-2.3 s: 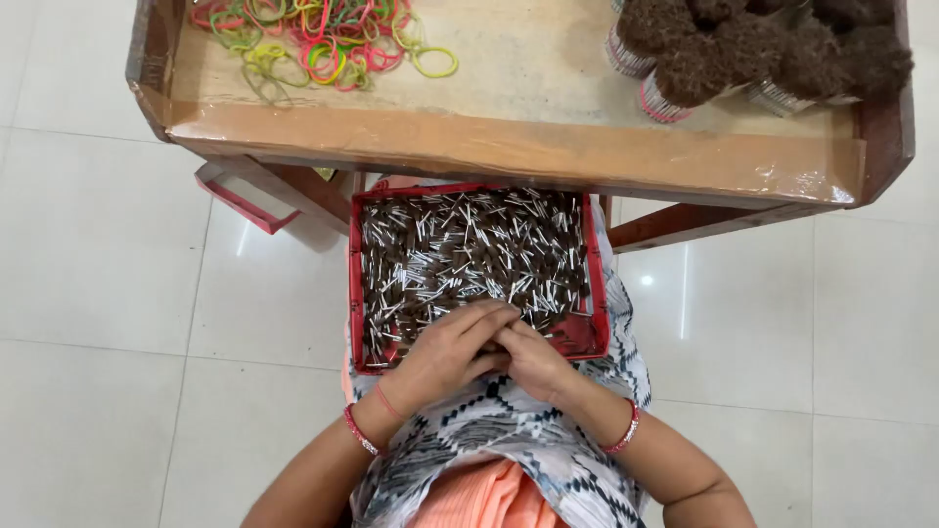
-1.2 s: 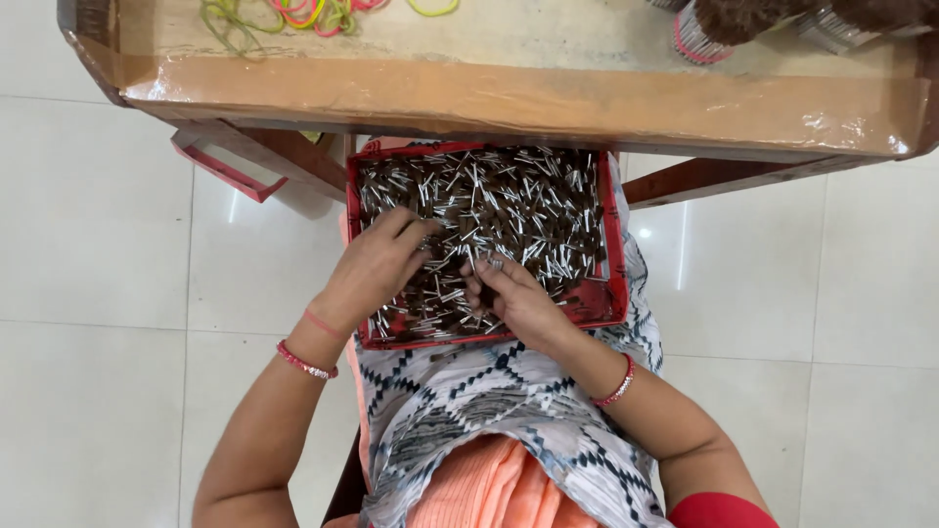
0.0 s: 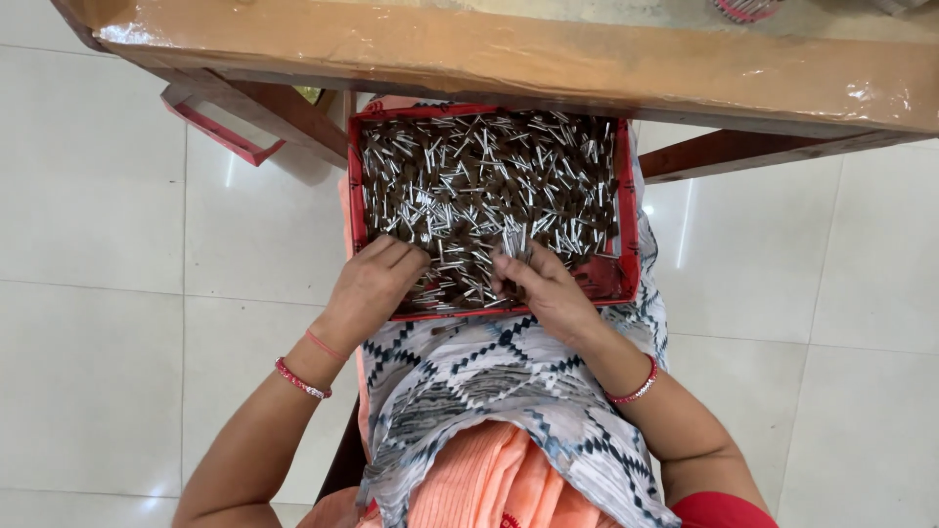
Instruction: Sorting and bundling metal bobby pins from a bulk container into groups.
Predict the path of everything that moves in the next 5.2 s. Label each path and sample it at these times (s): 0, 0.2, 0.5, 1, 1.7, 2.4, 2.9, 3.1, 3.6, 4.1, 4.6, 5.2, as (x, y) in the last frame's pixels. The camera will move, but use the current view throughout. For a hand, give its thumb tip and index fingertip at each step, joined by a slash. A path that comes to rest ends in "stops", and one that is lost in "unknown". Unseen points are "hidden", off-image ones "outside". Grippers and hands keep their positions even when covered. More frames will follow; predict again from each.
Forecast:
bundle of brown and silver pins: (514, 252) (507, 265) (485, 246) (495, 244) (527, 255) (557, 266) (540, 239) (532, 238) (510, 250) (519, 242) (510, 256) (495, 254)
left hand: (423, 275)/(419, 263) (429, 261)/(423, 250) (469, 268)/(465, 249) (468, 265)/(470, 239) (491, 315)/(511, 258) (491, 203)/(517, 187) (507, 262)/(528, 239) (499, 267)/(513, 240) (486, 249)/(487, 223) (485, 286)/(509, 264) (453, 244)/(453, 222) (407, 245)/(403, 232)
right hand: (505, 257)/(495, 254) (497, 270)/(484, 268) (482, 252)/(465, 243) (495, 246)/(482, 238) (459, 283)/(450, 271) (541, 263)/(526, 274) (539, 234)/(519, 239) (530, 237)/(514, 231) (503, 253)/(484, 257) (518, 231)/(499, 232) (503, 254)/(492, 266) (478, 250)/(471, 264)

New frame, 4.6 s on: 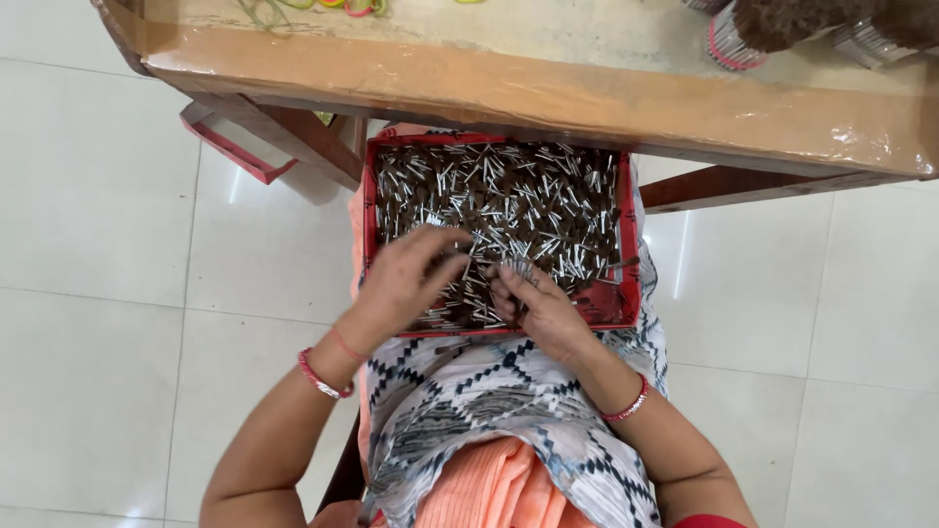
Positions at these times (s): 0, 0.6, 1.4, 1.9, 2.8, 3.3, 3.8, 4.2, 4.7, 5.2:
bundle of brown and silver pins: (514, 273) (499, 270) (504, 272) (508, 259) (498, 260) (569, 209) (577, 243) (521, 261) (531, 260) (585, 252)
left hand: (461, 260)/(462, 239) (414, 258)/(411, 245) (447, 273)/(444, 261) (449, 270)/(446, 247) (500, 312)/(516, 217) (470, 272)/(466, 254) (461, 293)/(458, 280) (493, 284)/(489, 261) (497, 297)/(519, 282) (487, 282)/(499, 273)
right hand: (507, 270)/(495, 281) (483, 266)/(475, 279) (496, 269)/(485, 270) (503, 256)/(490, 258) (489, 262)/(476, 253) (567, 186)/(551, 199) (575, 227)/(558, 234) (510, 261)/(502, 257) (527, 256)/(512, 255) (575, 248)/(563, 238)

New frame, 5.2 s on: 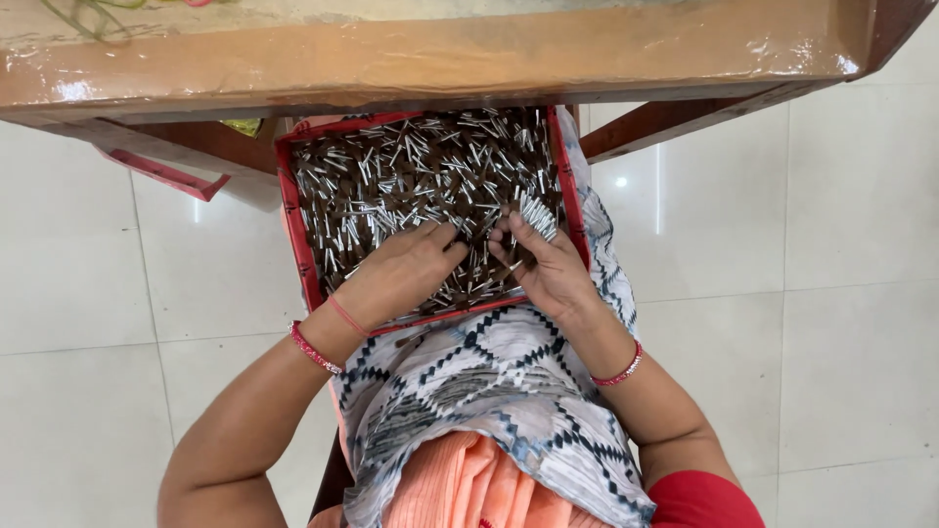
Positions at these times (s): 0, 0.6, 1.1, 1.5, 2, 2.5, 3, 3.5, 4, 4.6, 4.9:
bundle of brown and silver pins: (531, 223) (483, 238) (480, 231) (494, 212) (478, 227) (489, 219) (479, 222) (467, 232) (463, 238) hidden hidden
left hand: (438, 269)/(449, 258) (449, 295)/(474, 271) (457, 258)/(438, 182) (419, 261)/(417, 247) (434, 238)/(436, 217) (409, 256)/(402, 242) (440, 255)/(428, 237) (429, 231)/(431, 217) (473, 297)/(456, 197) (472, 313)/(487, 256) (469, 306)/(478, 261)
right hand: (520, 221)/(508, 212) (476, 247)/(467, 246) (467, 227)/(455, 227) (486, 205)/(475, 206) (466, 227)/(453, 222) (485, 208)/(472, 205) (468, 220)/(451, 218) (456, 234)/(446, 225) (457, 243)/(445, 230) (464, 287)/(454, 256) (465, 280)/(454, 257)

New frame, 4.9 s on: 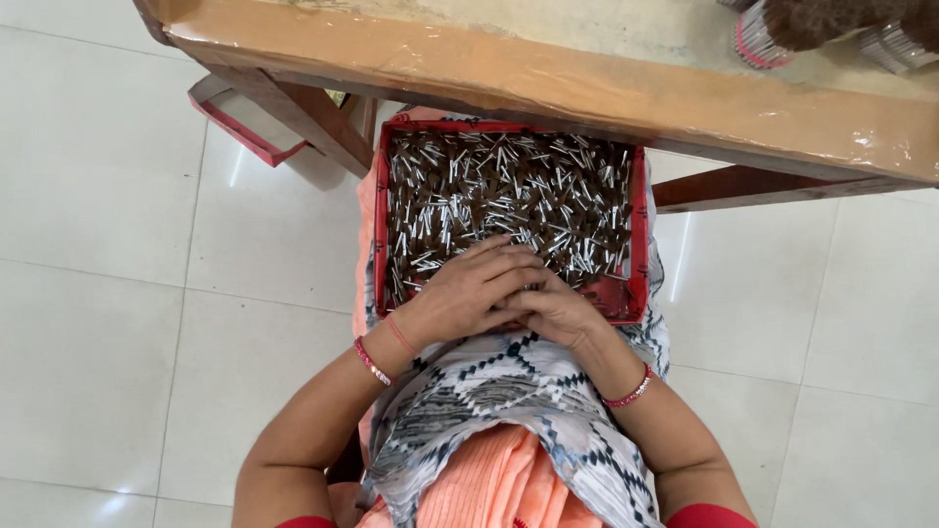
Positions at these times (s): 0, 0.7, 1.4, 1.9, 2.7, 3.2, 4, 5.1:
bundle of brown and silver pins: hidden (506, 255) (516, 258) (544, 244) (528, 244) (523, 246) (517, 248) (517, 295)
left hand: (522, 316)/(541, 274) (413, 259)/(411, 251) (444, 250)/(436, 237) (458, 257)/(459, 239) (466, 256)/(464, 240) (501, 280)/(504, 255) (485, 251)/(491, 216) (506, 333)/(538, 273)
right hand: (511, 292)/(502, 268) (490, 260)/(487, 250) (501, 259)/(493, 250) (530, 244)/(524, 243) (513, 240)/(507, 235) (507, 242)/(500, 236) (505, 250)/(494, 240) (492, 306)/(484, 278)

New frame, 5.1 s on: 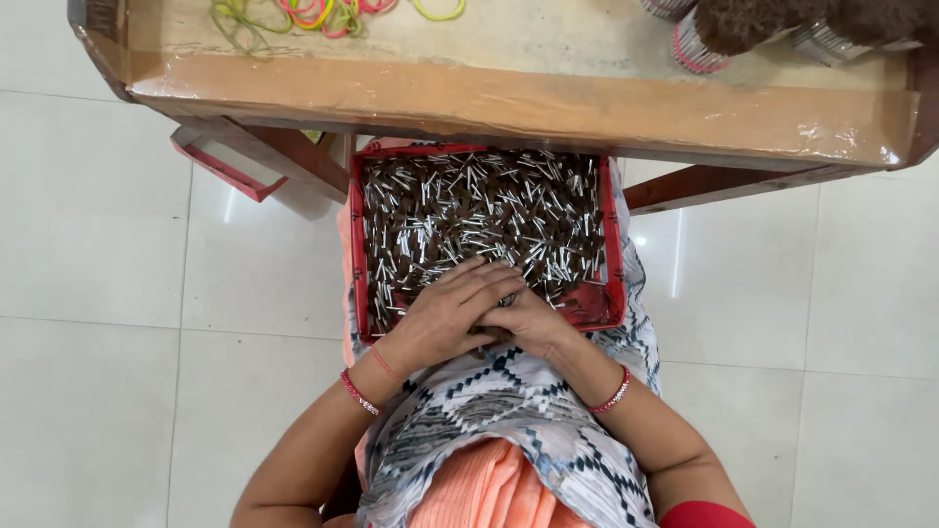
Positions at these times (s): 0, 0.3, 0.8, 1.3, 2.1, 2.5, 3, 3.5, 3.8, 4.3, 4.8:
bundle of brown and silver pins: (503, 302) (518, 258) (519, 262) (492, 291) (510, 256) (522, 267) (530, 258) (515, 268) (499, 266) (507, 263) (496, 288)
left hand: (494, 342)/(520, 280) (484, 282)/(469, 244) (480, 273)/(479, 258) (481, 305)/(487, 259) (480, 269)/(479, 252) (439, 248)/(442, 236) (434, 253)/(421, 244) (450, 263)/(441, 255) (475, 284)/(474, 272) (487, 284)/(480, 264) (499, 332)/(521, 259)
right hand: (481, 314)/(473, 287) (515, 245)/(503, 244) (522, 245)/(510, 242) (480, 301)/(472, 290) (496, 252)/(489, 246) (506, 263)/(502, 257) (515, 252)/(508, 254) (499, 264)/(494, 258) (485, 265)/(480, 254) (494, 264)/(488, 256) (472, 297)/(466, 274)

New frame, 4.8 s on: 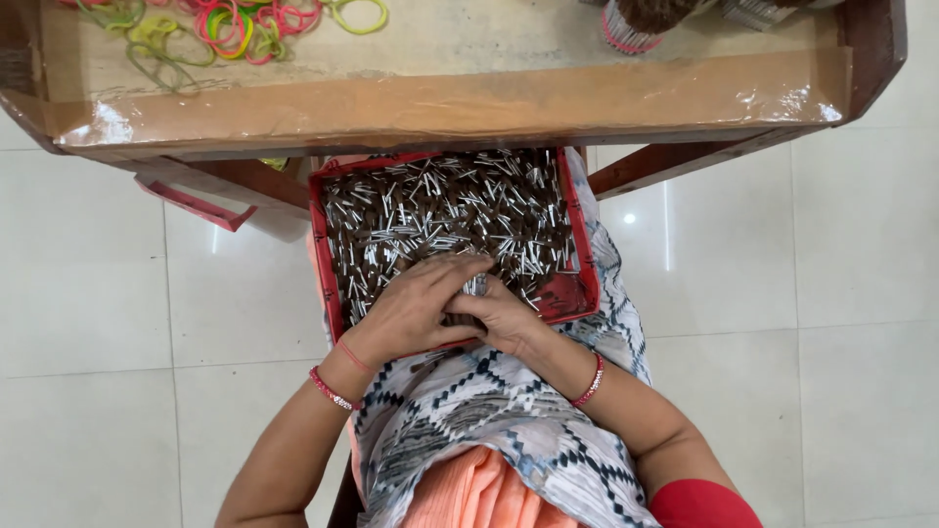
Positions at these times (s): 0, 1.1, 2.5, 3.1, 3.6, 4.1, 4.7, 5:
bundle of brown and silver pins: (471, 290) (459, 268) (463, 264) (475, 247) (479, 251) (463, 258) (466, 262) (469, 264)
left hand: (476, 334)/(488, 259) (407, 285)/(399, 258) (421, 297)/(434, 259) (442, 288)/(430, 262) (436, 267)/(429, 248) (434, 250)/(428, 234) (437, 267)/(433, 231) (468, 310)/(465, 229)
right hand: (451, 302)/(443, 279) (440, 269)/(437, 260) (447, 269)/(443, 258) (462, 245)/(454, 240) (462, 254)/(454, 247) (451, 263)/(446, 249) (448, 276)/(444, 255) (456, 267)/(450, 257)

